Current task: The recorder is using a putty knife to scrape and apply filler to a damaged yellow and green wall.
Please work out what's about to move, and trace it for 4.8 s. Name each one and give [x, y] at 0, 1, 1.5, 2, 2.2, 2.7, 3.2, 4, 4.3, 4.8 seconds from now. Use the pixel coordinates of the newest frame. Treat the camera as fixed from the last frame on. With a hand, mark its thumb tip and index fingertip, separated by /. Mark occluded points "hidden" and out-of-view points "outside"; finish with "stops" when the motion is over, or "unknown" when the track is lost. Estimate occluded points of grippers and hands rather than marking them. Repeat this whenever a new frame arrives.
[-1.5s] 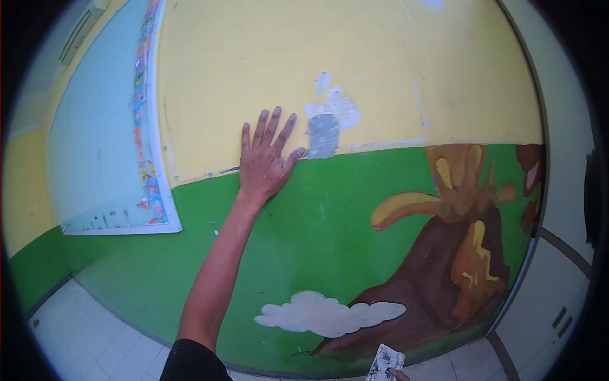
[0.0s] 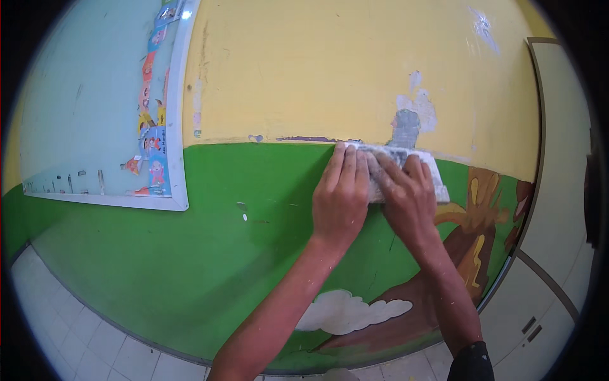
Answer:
wide plaster-stained putty scraper: [392, 175] [376, 157] [393, 180] [394, 181] [390, 172] [380, 188] [378, 204] [373, 346] [379, 257] [303, 165]
left hand: [357, 174]/[358, 153] [341, 154]/[346, 136] [362, 177]/[367, 158] [357, 174]/[366, 156] [359, 170]/[364, 154] [340, 181]/[352, 161] [303, 185]/[277, 146] [279, 178]/[242, 149] [270, 232]/[266, 217] [249, 156]/[267, 154]
right hand: [389, 183]/[378, 162] [371, 166]/[366, 149] [386, 186]/[384, 169] [384, 184]/[383, 171] [384, 180]/[382, 164] [371, 190]/[371, 179] [396, 222]/[387, 198] [375, 348]/[377, 341] [384, 273]/[376, 243] [274, 173]/[269, 144]

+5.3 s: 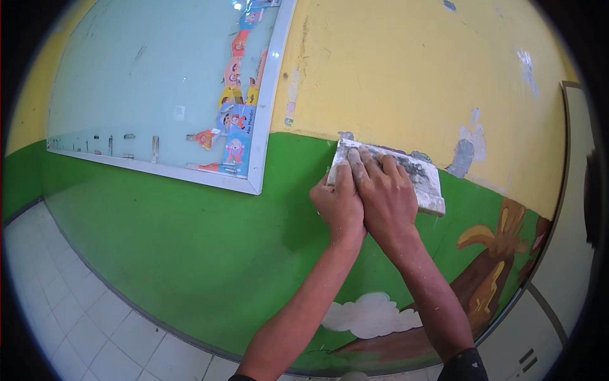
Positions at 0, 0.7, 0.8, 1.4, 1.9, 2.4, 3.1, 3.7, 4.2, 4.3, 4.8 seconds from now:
wide plaster-stained putty scraper: [388, 177] [385, 167] [382, 163] [392, 175] [395, 335] [370, 360] [389, 285] [378, 253] [408, 184] [406, 187] [402, 201]
left hand: [344, 160]/[355, 165] [338, 150]/[349, 161] [335, 145]/[347, 158] [340, 153]/[344, 174] [373, 169]/[358, 127] [347, 170]/[340, 134] [314, 257]/[310, 251] [350, 282]/[336, 280] [375, 176]/[346, 180] [371, 179]/[345, 179] [378, 178]/[355, 184]
right hand: [361, 176]/[358, 149] [357, 168]/[356, 144] [355, 160]/[354, 136] [369, 180]/[361, 166] [393, 344]/[388, 331] [373, 359]/[373, 350] [403, 277]/[409, 259] [417, 227]/[419, 228] [434, 171]/[438, 186] [438, 177]/[440, 193] [443, 205]/[444, 225]

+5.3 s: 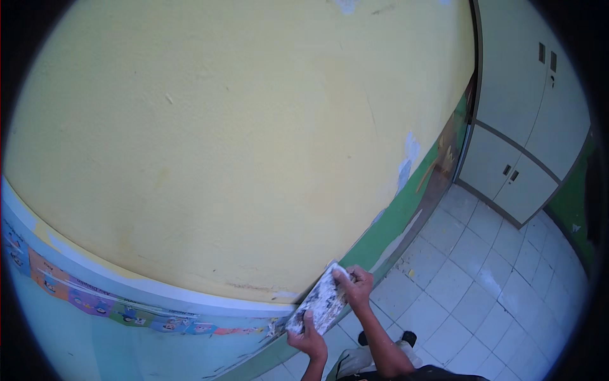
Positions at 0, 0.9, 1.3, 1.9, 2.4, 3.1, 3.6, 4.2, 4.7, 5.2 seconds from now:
wide plaster-stained putty scraper: [321, 302] [322, 302] [314, 302] [318, 300] [318, 301] [316, 303] [313, 301] [315, 297] stops
left hand: [306, 310]/[300, 312] [307, 310]/[302, 313] [303, 313]/[295, 314] [305, 311]/[300, 313] [304, 310]/[299, 312] [302, 313]/[297, 312] [298, 310]/[294, 311] [297, 305]/[294, 306] [291, 309]/[289, 310] [296, 305]/[293, 307]
right hand: [333, 271]/[341, 277] [336, 264]/[344, 275] [333, 265]/[339, 277] [338, 263]/[343, 275] [339, 263]/[345, 277] [339, 267]/[346, 281] [340, 265]/[345, 280] [338, 254]/[345, 269] [334, 258]/[343, 275] [340, 253]/[346, 271]

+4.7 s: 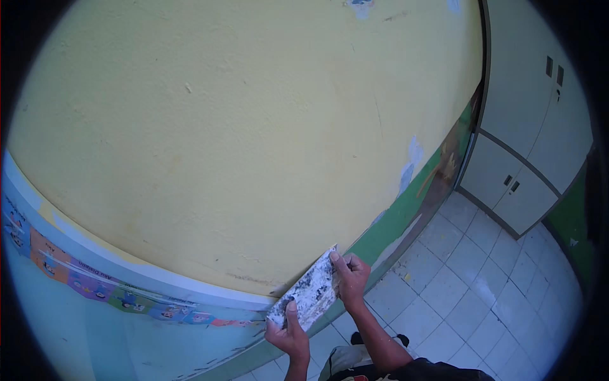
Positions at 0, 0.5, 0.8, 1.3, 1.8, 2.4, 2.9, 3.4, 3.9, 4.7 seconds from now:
wide plaster-stained putty scraper: [306, 293] [309, 290] [309, 291] [314, 292] [309, 291] [309, 288] [306, 280] [304, 285] [304, 276] [303, 265]
left hand: [291, 302]/[288, 303] [296, 299]/[293, 300] [294, 297]/[291, 298] [298, 301]/[296, 301] [293, 299]/[291, 300] [291, 297]/[289, 298] [289, 294]/[287, 295] [289, 293]/[285, 295] [283, 290]/[280, 290] [282, 286]/[277, 285]
right hand: [334, 255]/[341, 272] [340, 251]/[344, 268] [338, 250]/[344, 267] [341, 254]/[347, 273] [338, 251]/[346, 269] [338, 246]/[343, 264] [338, 242]/[343, 261] [337, 244]/[341, 263] [336, 236]/[340, 258] [340, 225]/[346, 249]

